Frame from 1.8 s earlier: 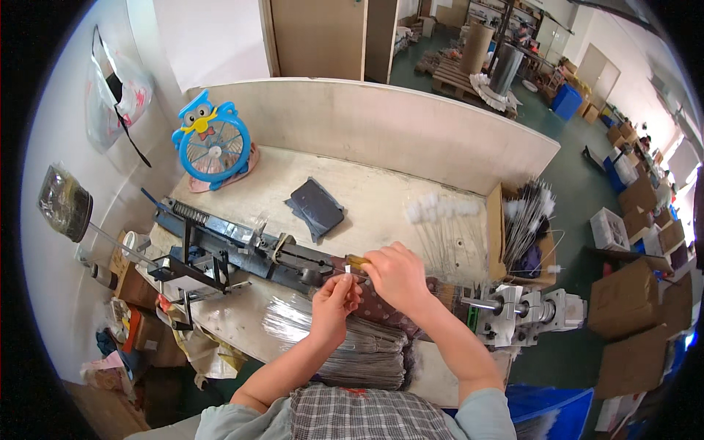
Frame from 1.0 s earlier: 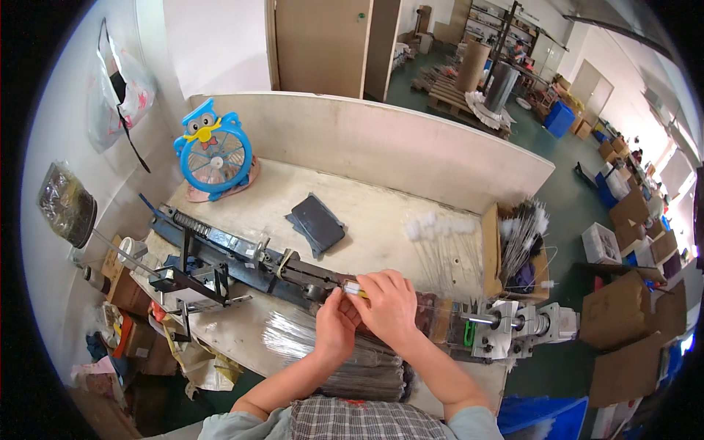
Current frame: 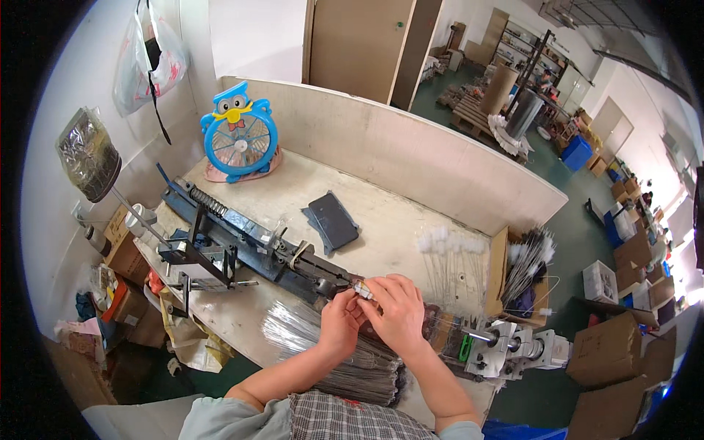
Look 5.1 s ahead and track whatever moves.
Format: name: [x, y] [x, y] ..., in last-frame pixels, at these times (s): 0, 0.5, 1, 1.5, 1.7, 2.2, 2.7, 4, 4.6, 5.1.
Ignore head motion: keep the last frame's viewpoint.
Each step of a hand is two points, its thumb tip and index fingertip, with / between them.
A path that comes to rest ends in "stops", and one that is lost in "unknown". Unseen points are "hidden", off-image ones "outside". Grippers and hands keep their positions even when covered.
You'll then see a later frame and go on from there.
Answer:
small yellow-brown spacer tool: [367, 291] hidden hidden hidden hidden hidden [370, 306] [362, 303] stops
white-wrapped clamp lever: hidden hidden hidden hidden hidden hidden [334, 299] [352, 329] [289, 301] [289, 301]
wire brush with white bristles: [362, 289] [359, 288] [360, 288] [364, 290] [364, 289] [366, 294] [380, 293] [380, 293] [380, 293] [376, 287]
left hand: [349, 290]/[358, 294] [346, 291]/[359, 291] [359, 294]/[363, 292] [359, 292]/[362, 289] [362, 293]/[364, 289] [335, 287]/[361, 289] [342, 308]/[345, 299] [365, 312]/[363, 311] [401, 342]/[405, 348] [434, 302]/[434, 300]
right hand: [366, 301]/[367, 284] [365, 299]/[368, 285] [374, 302]/[374, 289] [375, 301]/[376, 289] [377, 301]/[380, 291] [387, 312]/[390, 302] [384, 327]/[384, 320] [407, 357]/[408, 348] [497, 326]/[493, 313] [464, 308]/[466, 299]

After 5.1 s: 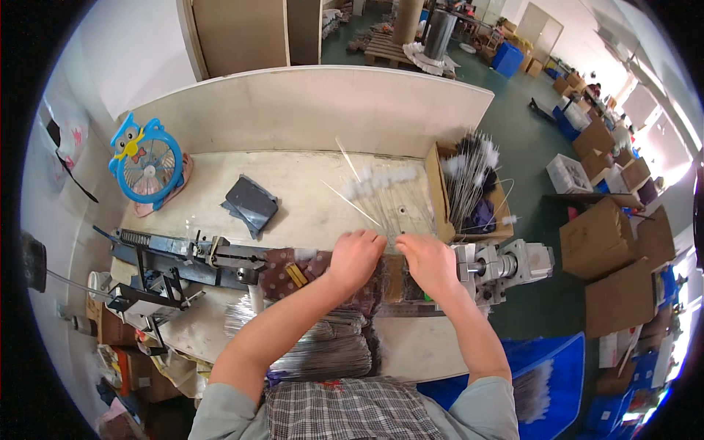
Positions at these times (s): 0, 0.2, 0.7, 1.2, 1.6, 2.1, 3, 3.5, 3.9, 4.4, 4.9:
small yellow-brown spacer tool: [298, 274] [298, 274] [298, 274] [298, 274] [298, 274] [310, 283] [336, 272] [316, 261] [299, 261] [296, 263] [294, 264]
white-wrapped clamp lever: [256, 298] [256, 298] [237, 298] [294, 297] [275, 293] stops
wire brush with white bristles: [352, 205] [319, 231] [314, 243] [309, 256] [305, 265] [305, 265] [305, 265] [299, 265] [295, 261] [289, 265] [289, 262]
left hand: [375, 248]/[375, 247] [380, 262]/[385, 248] [245, 292]/[259, 298] [292, 291]/[279, 305] [293, 293]/[288, 292] [202, 305]/[212, 305] [320, 276]/[327, 279] [286, 270]/[293, 271] [287, 270]/[296, 272] [264, 270]/[284, 265] [285, 270]/[290, 267]
right hand: [404, 246]/[402, 236] [393, 264]/[394, 261] [280, 269]/[283, 266] [281, 264]/[283, 261] [319, 302]/[318, 292] [312, 291]/[313, 280] [346, 270]/[343, 261] [329, 264]/[330, 254] [300, 260]/[302, 255] [286, 272]/[285, 256] [304, 273]/[297, 261]

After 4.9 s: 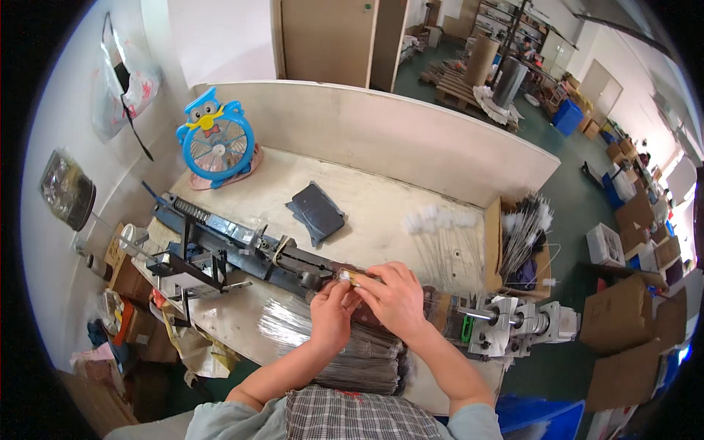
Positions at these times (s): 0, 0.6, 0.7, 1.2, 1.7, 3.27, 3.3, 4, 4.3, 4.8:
white-wrapped clamp lever: [331, 305] [331, 305] [331, 305] [331, 305] [331, 305] [331, 305] [331, 305] [331, 305] [336, 309] [349, 301]
wire brush with white bristles: [347, 276] [350, 276] [349, 276] [350, 278] [349, 277] [362, 281] stops
left hand: [344, 283]/[349, 282] [349, 284]/[353, 281] [348, 284]/[352, 281] [347, 280]/[346, 288] [350, 285]/[352, 280] [225, 299]/[233, 298] [206, 300]/[214, 301] [267, 304]/[275, 300] [348, 307]/[346, 300] [308, 296]/[335, 320]
right hand: [363, 290]/[360, 278] [368, 291]/[366, 278] [367, 290]/[364, 277] [363, 290]/[363, 277] [364, 291]/[363, 278] [367, 334]/[365, 327] [362, 338]/[360, 333] [388, 335]/[387, 332] [415, 342]/[409, 337] [504, 298]/[498, 286]

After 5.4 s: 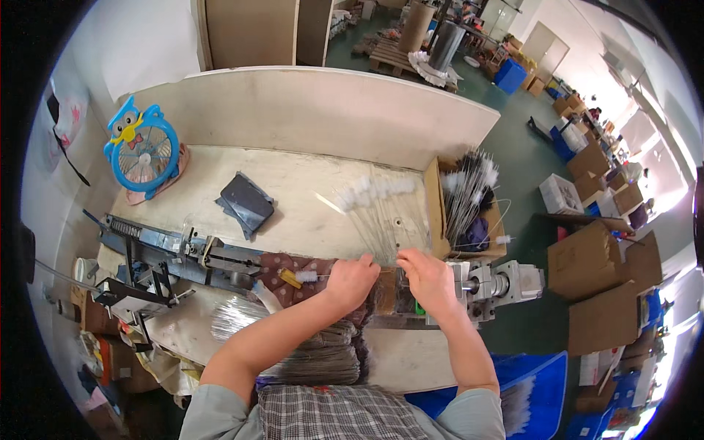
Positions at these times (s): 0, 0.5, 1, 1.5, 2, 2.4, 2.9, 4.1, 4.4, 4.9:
small yellow-brown spacer tool: [292, 277] [292, 277] [292, 277] [292, 277] [292, 285] [302, 289] [313, 293] [301, 273] [300, 269] [292, 267]
white-wrapped clamp lever: [267, 298] [267, 298] [202, 287] [274, 302] stops
wire brush with white bristles: [336, 208] [304, 267] [300, 268] [297, 268] [293, 269] [293, 269] [293, 269] [285, 268] [284, 267] [276, 267]
left hand: [370, 277]/[370, 274] [346, 307]/[352, 295] [212, 273]/[230, 286] [280, 292]/[285, 294] [258, 295]/[251, 293] [177, 301]/[187, 303] [247, 311]/[253, 314] [281, 274]/[292, 281] [265, 268]/[290, 269] [277, 274]/[279, 275]
right hand: [402, 263]/[403, 256] [350, 278]/[348, 272] [274, 271]/[275, 269] [284, 272]/[285, 266] [299, 292]/[298, 286] [308, 295]/[310, 285] [325, 294]/[324, 283] [299, 266]/[299, 263] [289, 275]/[292, 260] [293, 279]/[284, 267]

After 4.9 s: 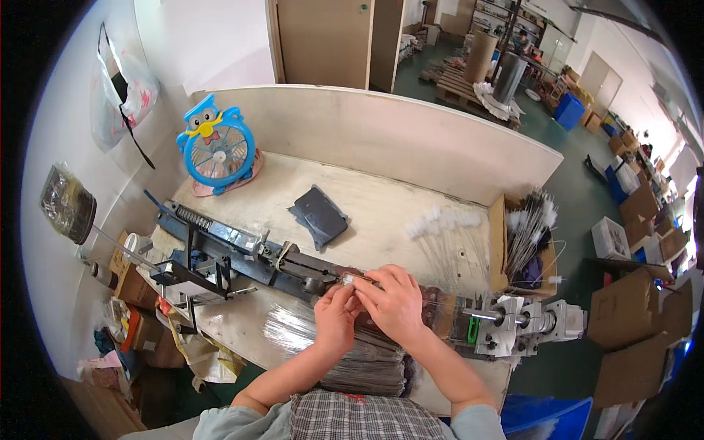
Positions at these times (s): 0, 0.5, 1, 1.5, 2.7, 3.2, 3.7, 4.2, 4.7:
white-wrapped clamp lever: [336, 311] [336, 311] [336, 311] [336, 311] [336, 311] [336, 311] [336, 311] [336, 311] [300, 291]
wire brush with white bristles: [350, 279] [351, 284] [358, 282] [357, 283] [355, 288] [365, 284] stops
left hand: [349, 286]/[350, 287] [350, 286]/[350, 292] [343, 285]/[356, 287] [356, 288]/[355, 285] [319, 285]/[354, 283] [317, 307]/[323, 297] [162, 310]/[171, 310] [297, 309]/[303, 302] [298, 270]/[308, 285]
right hand: [364, 293]/[359, 280] [366, 297]/[361, 282] [362, 289]/[364, 271] [371, 293]/[372, 281] [383, 304]/[383, 297] [391, 318]/[390, 310] [369, 371]/[379, 369] [350, 370]/[357, 365] [384, 365]/[387, 362]

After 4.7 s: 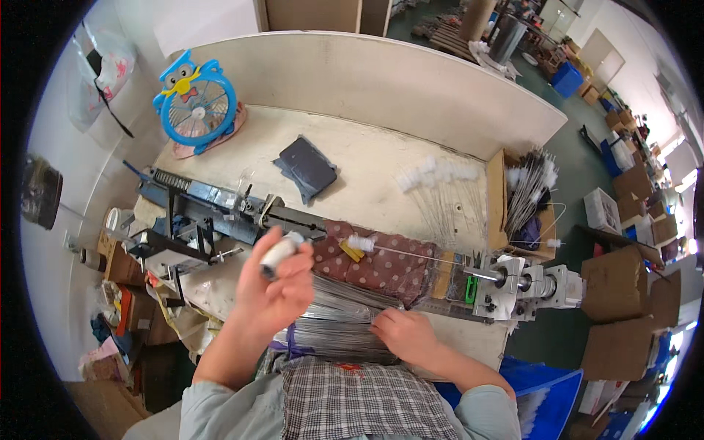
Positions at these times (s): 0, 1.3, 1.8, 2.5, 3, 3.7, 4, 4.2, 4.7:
white-wrapped clamp lever: [280, 254] [297, 267] [297, 267] [256, 249] [332, 272] [318, 269] stops
thin folded metal wire: hidden hidden [439, 226] hidden hidden [374, 246] stops
left hand: [277, 229]/[289, 246] [443, 248]/[449, 240] [353, 285]/[358, 275] [265, 246]/[284, 272] [339, 273]/[326, 277] [285, 266]/[280, 257] [233, 274]/[232, 269] [237, 277]/[235, 273] [222, 259]/[234, 262]
right hand: [378, 329]/[381, 325] [401, 319]/[398, 309] [459, 254]/[459, 250] [334, 241]/[336, 239] [335, 240]/[338, 236] [350, 268]/[352, 251] [349, 297]/[353, 294] [360, 296]/[362, 295] [375, 302]/[375, 296]

